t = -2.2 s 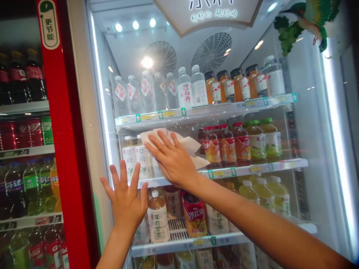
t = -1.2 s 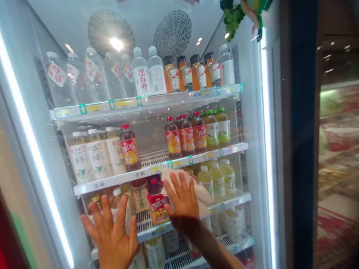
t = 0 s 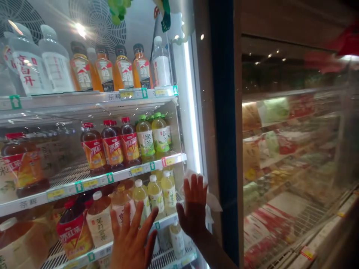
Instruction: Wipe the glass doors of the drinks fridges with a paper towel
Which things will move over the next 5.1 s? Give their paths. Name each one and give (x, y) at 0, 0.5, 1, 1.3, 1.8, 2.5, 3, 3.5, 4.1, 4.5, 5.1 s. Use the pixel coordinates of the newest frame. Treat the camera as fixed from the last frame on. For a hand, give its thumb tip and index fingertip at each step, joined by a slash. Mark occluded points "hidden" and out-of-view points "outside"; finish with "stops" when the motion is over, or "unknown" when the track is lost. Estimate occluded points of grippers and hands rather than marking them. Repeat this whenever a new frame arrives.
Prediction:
white paper towel: (201, 194) (187, 198) (102, 244) (40, 267) outside (59, 245) (156, 222) (181, 170) (69, 158) outside outside
left hand: (156, 227)/(156, 209) (131, 237)/(128, 221) outside/(30, 263) outside outside (10, 268)/outside (107, 235)/(97, 222) (120, 210)/(115, 193) (18, 209)/outside outside outside
right hand: (180, 199)/(187, 179) (164, 211)/(173, 189) (84, 255)/(76, 236) outside/(10, 256) outside (44, 256)/(26, 239) (142, 221)/(136, 207) (158, 182)/(163, 161) (35, 190)/(22, 157) outside outside

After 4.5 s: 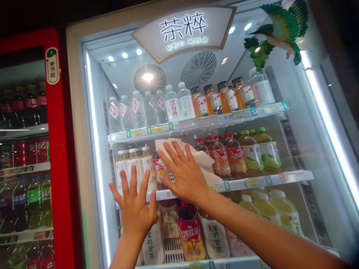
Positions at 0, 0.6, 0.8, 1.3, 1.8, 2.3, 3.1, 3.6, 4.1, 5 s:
white paper towel: (186, 160) (158, 134) (166, 137) (220, 99) (283, 90) (306, 77) (219, 88) (172, 109) (157, 95) (290, 140)
left hand: (152, 191)/(148, 173) (128, 165)/(124, 147) (136, 158)/(133, 138) (179, 145)/(185, 122) (265, 112)/(264, 86) (267, 106)/(270, 79) (180, 116)/(177, 95) (145, 130)/(141, 106) (132, 134)/(128, 114) (236, 170)/(235, 145)
right hand: (161, 182)/(159, 157) (139, 161)/(132, 141) (147, 153)/(138, 133) (197, 128)/(195, 105) (254, 113)/(249, 88) (275, 100)/(269, 74) (188, 107)/(186, 85) (147, 121)/(144, 100) (138, 109)/(129, 96) (252, 158)/(256, 132)

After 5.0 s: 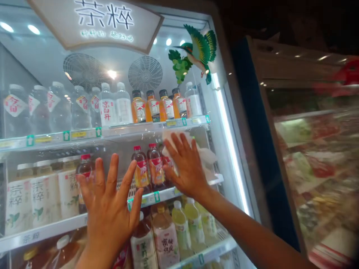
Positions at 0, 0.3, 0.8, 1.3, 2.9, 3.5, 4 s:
white paper towel: (189, 155) (217, 163) (199, 179) (128, 228) (213, 202) (251, 177) (208, 209)
left hand: (143, 188)/(136, 161) (173, 195)/(170, 171) (151, 209)/(145, 186) (83, 239)/(77, 213) (150, 228)/(135, 209) (180, 213)/(175, 194) (128, 242)/(118, 221)
right hand: (163, 172)/(165, 146) (193, 171)/(198, 148) (170, 192)/(175, 167) (98, 232)/(99, 203) (191, 211)/(194, 186) (228, 190)/(234, 168) (185, 221)/(190, 194)

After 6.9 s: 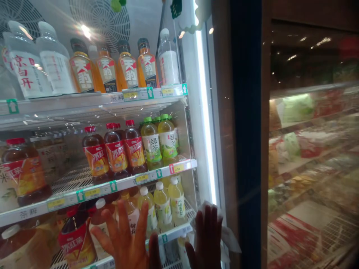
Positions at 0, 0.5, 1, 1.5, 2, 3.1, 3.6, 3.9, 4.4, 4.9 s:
white paper towel: (215, 230) (145, 217) outside outside outside (150, 153) outside outside outside (35, 260)
left hand: (148, 224)/(143, 206) (73, 253)/(50, 243) outside outside outside (106, 169)/(94, 140) outside unknown
right hand: (187, 227)/(199, 203) (115, 242)/(127, 209) outside outside outside (129, 171)/(128, 132) outside outside outside outside/(10, 233)

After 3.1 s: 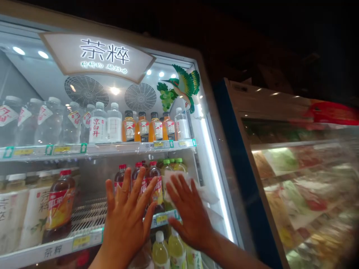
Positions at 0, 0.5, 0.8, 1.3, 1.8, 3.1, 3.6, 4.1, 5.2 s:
white paper towel: (188, 191) (103, 179) (36, 194) (23, 199) outside outside outside outside outside
left hand: (156, 201)/(158, 178) (35, 225)/(34, 193) outside outside outside outside outside outside outside
right hand: (171, 205)/(172, 174) (66, 223)/(63, 179) outside outside outside/(69, 259) outside outside outside outside

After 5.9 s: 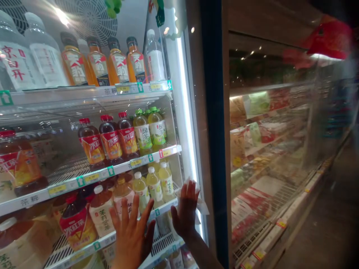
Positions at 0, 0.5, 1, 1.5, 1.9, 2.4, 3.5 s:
white paper towel: (194, 197) (186, 199) (128, 208) outside outside (105, 210) (189, 167)
left hand: (154, 219)/(150, 202) (137, 225)/(131, 210) (76, 249)/(64, 236) outside outside (55, 243)/(26, 229) (114, 206)/(101, 188)
right hand: (173, 199)/(185, 179) (165, 204)/(178, 185) (104, 223)/(117, 199) outside outside (78, 227)/(77, 201) (171, 177)/(183, 158)

